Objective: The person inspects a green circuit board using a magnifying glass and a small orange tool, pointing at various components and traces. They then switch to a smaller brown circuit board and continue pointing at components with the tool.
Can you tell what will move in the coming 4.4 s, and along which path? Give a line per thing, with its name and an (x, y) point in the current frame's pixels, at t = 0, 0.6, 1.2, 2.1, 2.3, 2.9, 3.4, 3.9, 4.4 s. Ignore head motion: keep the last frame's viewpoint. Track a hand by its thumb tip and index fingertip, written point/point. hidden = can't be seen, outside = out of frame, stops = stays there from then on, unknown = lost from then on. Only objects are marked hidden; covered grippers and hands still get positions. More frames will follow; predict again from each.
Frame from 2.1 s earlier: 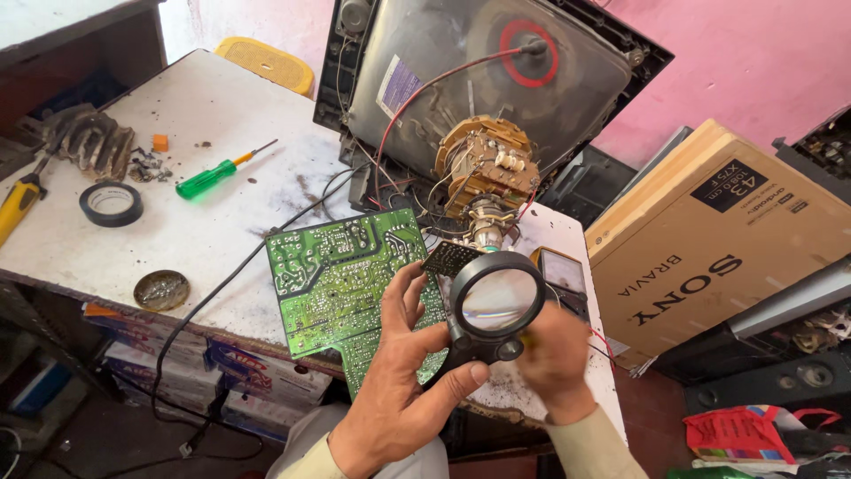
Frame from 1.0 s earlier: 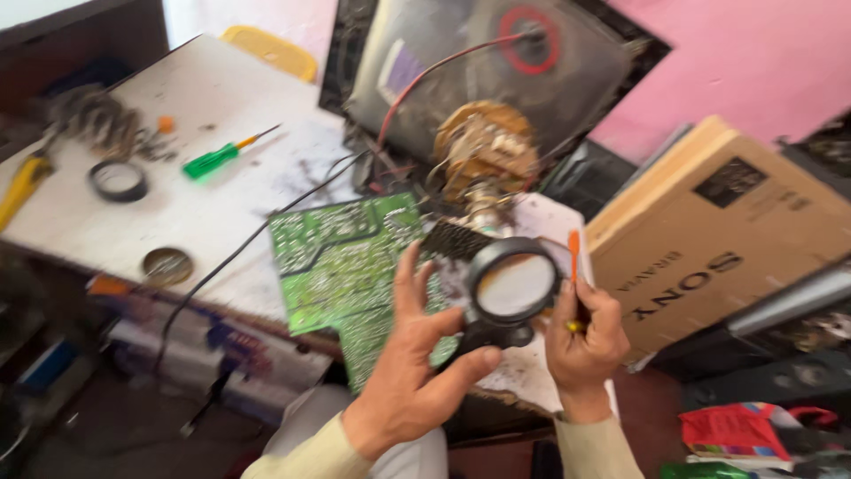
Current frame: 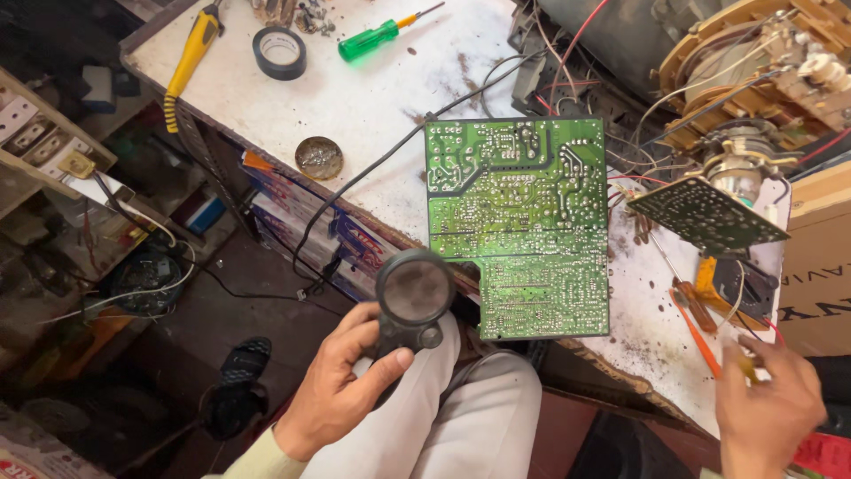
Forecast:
black magnifying glass: (408, 317) (456, 286) (455, 282) (453, 281) (453, 282) (452, 283) (448, 289) (454, 290) (467, 302)
small yellow screwdriver: (745, 365) (624, 348) (525, 249) (509, 250) (505, 250) (500, 251) (510, 273) (542, 290) (599, 289)
left hand: (407, 358)/(413, 339) (449, 329)/(452, 294) (445, 329)/(444, 291) (439, 328)/(446, 292) (441, 328)/(447, 292) (440, 328)/(444, 295) (436, 330)/(444, 293) (442, 332)/(452, 287) (454, 343)/(463, 310)
right hand: (730, 354)/(743, 346) (645, 340)/(606, 338) (479, 244)/(486, 230) (459, 234)/(474, 231) (453, 237)/(472, 230) (448, 241)/(471, 228) (474, 238)/(484, 245) (510, 261)/(525, 258) (560, 274)/(564, 274)

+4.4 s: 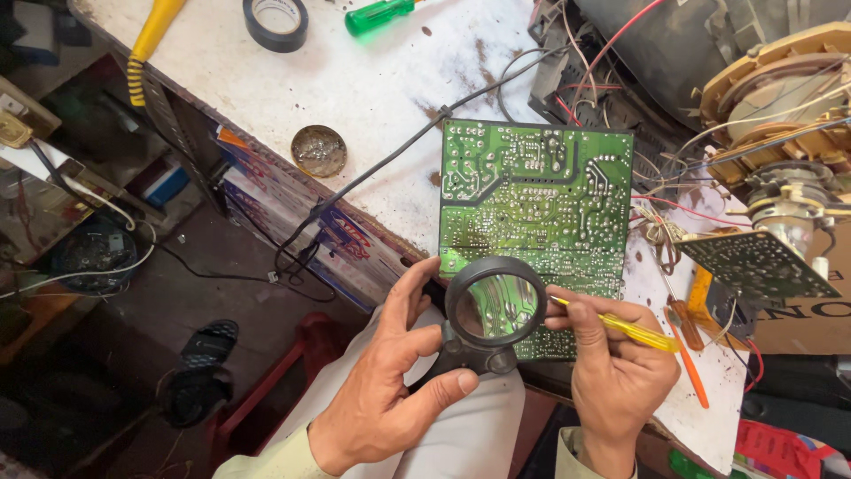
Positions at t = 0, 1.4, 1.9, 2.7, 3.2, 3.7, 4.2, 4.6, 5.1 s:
black magnifying glass: (484, 335) (488, 348) (486, 349) (496, 334) (493, 328) (492, 324) (500, 298) (448, 292) (377, 294)
small yellow screwdriver: (620, 325) (508, 332) (500, 339) (539, 339) (536, 326) (535, 327) (526, 305) (610, 373) (620, 441)
left hand: (471, 383)/(477, 341) (472, 396)/(479, 345) (472, 395)/(477, 344) (484, 388)/(488, 343) (485, 380)/(485, 340) (482, 376)/(481, 335) (489, 350)/(490, 304) (442, 337)/(456, 302) (374, 330)/(392, 317)
right hand: (579, 305)/(582, 303) (479, 312)/(497, 291) (487, 319)/(499, 291) (518, 295)/(526, 279) (502, 275)/(512, 261) (508, 278)/(518, 264) (506, 302)/(524, 284) (603, 337)/(615, 333) (620, 408)/(615, 404)

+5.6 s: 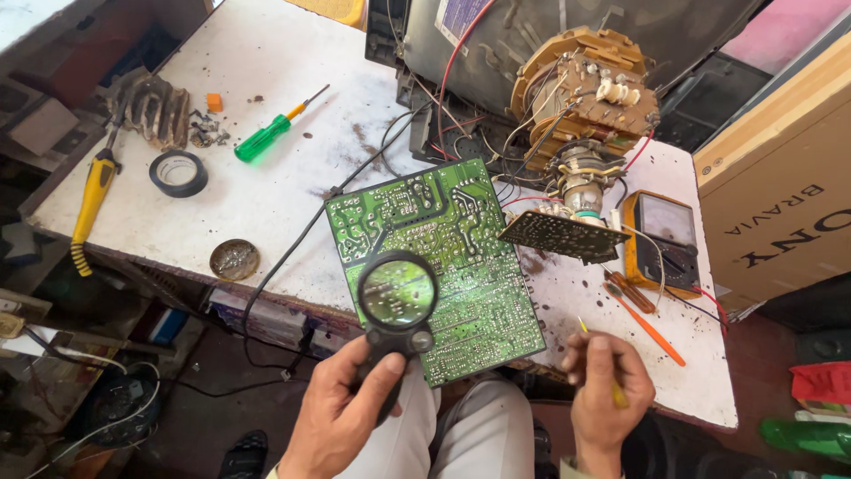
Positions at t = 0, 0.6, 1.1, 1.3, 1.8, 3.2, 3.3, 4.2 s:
black magnifying glass: (395, 327) (475, 269) (476, 266) (476, 266) (459, 272) (250, 266) (249, 269) (357, 306)
green circuit board: (439, 265) (439, 265) (439, 265) (439, 265) (439, 265) (385, 287) stops
small yellow screwdriver: (606, 371) (620, 357) (617, 356) (616, 356) (615, 354) (510, 403) (538, 403) (539, 285)
left hand: (397, 362)/(407, 351) (471, 302)/(441, 322) (470, 297)/(459, 304) (470, 298)/(458, 307) (454, 306)/(442, 321) (302, 305)/(282, 289) (303, 308)/(284, 292) (359, 343)/(373, 332)
right hand: (602, 342)/(586, 341) (651, 349)/(623, 354) (648, 349)/(618, 355) (648, 350)/(616, 359) (648, 351)/(618, 360) (490, 379)/(490, 365) (518, 369)/(510, 357) (653, 334)/(657, 328)

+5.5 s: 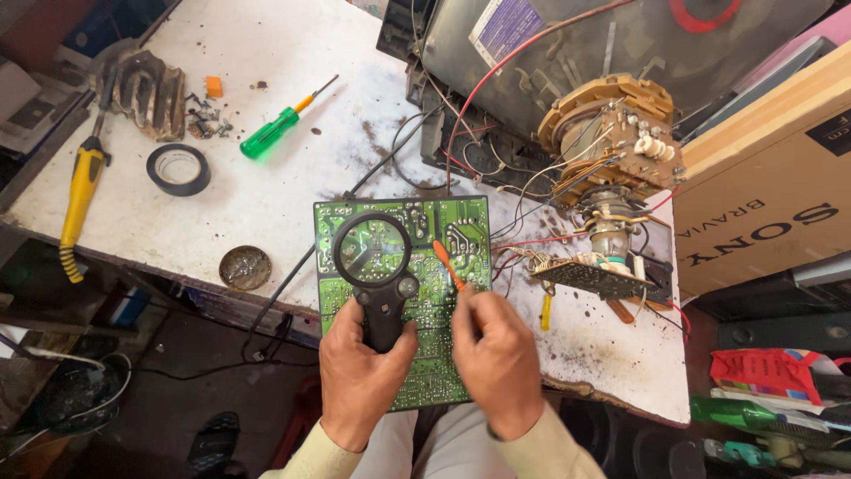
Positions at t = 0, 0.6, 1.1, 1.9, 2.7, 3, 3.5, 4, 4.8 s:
black magnifying glass: (378, 285) (376, 282) (379, 280) (380, 281) (375, 283) (374, 282) (370, 284) (424, 348) (471, 362)
orange toothbrush: (456, 278) (463, 277) (478, 273) (497, 243) (493, 276) (488, 274) (563, 341) (632, 333) (646, 350)
left hand: (411, 323)/(392, 303) (410, 320)/(389, 310) (410, 319)/(391, 304) (412, 322)/(393, 306) (413, 320)/(394, 309) (413, 321)/(394, 308) (416, 329)/(398, 315) (427, 386)/(430, 370) (467, 403)/(455, 386)
right hand: (474, 285)/(483, 309) (466, 303)/(473, 307) (482, 287)/(485, 303) (485, 266)/(487, 278) (477, 296)/(480, 321) (473, 299)/(476, 323) (569, 361)/(569, 354) (635, 345)/(625, 346) (650, 359)/(632, 357)

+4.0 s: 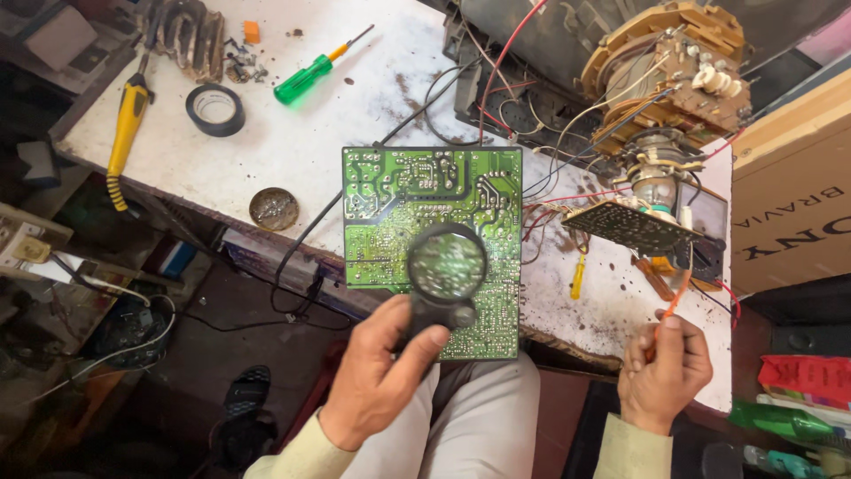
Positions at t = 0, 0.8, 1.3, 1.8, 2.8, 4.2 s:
black magnifying glass: (440, 295) (488, 314) (474, 291) (474, 284) (469, 274) (474, 244)
orange toothbrush: (670, 309) (685, 329) (687, 328) (686, 327) (683, 327) (678, 324)
left hand: (440, 331)/(445, 318) (481, 353)/(470, 337) (470, 327)/(446, 326) (469, 318)/(447, 317) (466, 311)/(456, 301) (477, 279)/(469, 274)
right hand: (673, 321)/(661, 322) (689, 338)/(669, 335) (692, 340)/(666, 337) (690, 339)/(665, 338) (687, 339)/(663, 337) (684, 337)/(657, 335)

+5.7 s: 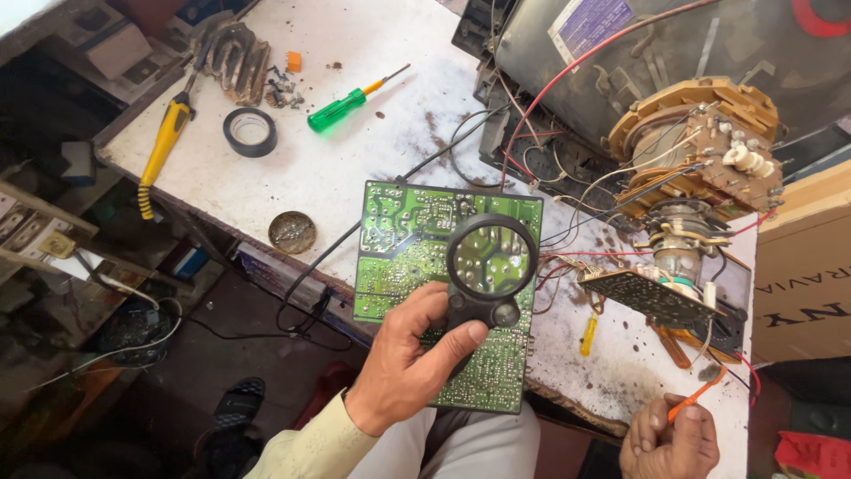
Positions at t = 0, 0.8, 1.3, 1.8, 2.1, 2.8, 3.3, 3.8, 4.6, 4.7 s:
black magnifying glass: (485, 293) (459, 383) (444, 375) (446, 377) (447, 366) (447, 361) (446, 358) (436, 353) (429, 341) (428, 340)
left hand: (481, 330)/(477, 319) (453, 423)/(433, 414) (442, 414)/(426, 406) (444, 417)/(428, 408) (445, 406)/(426, 398) (445, 402)/(430, 391) (445, 398)/(434, 388) (436, 395)/(439, 374) (429, 381)/(432, 361) (427, 382)/(432, 359)

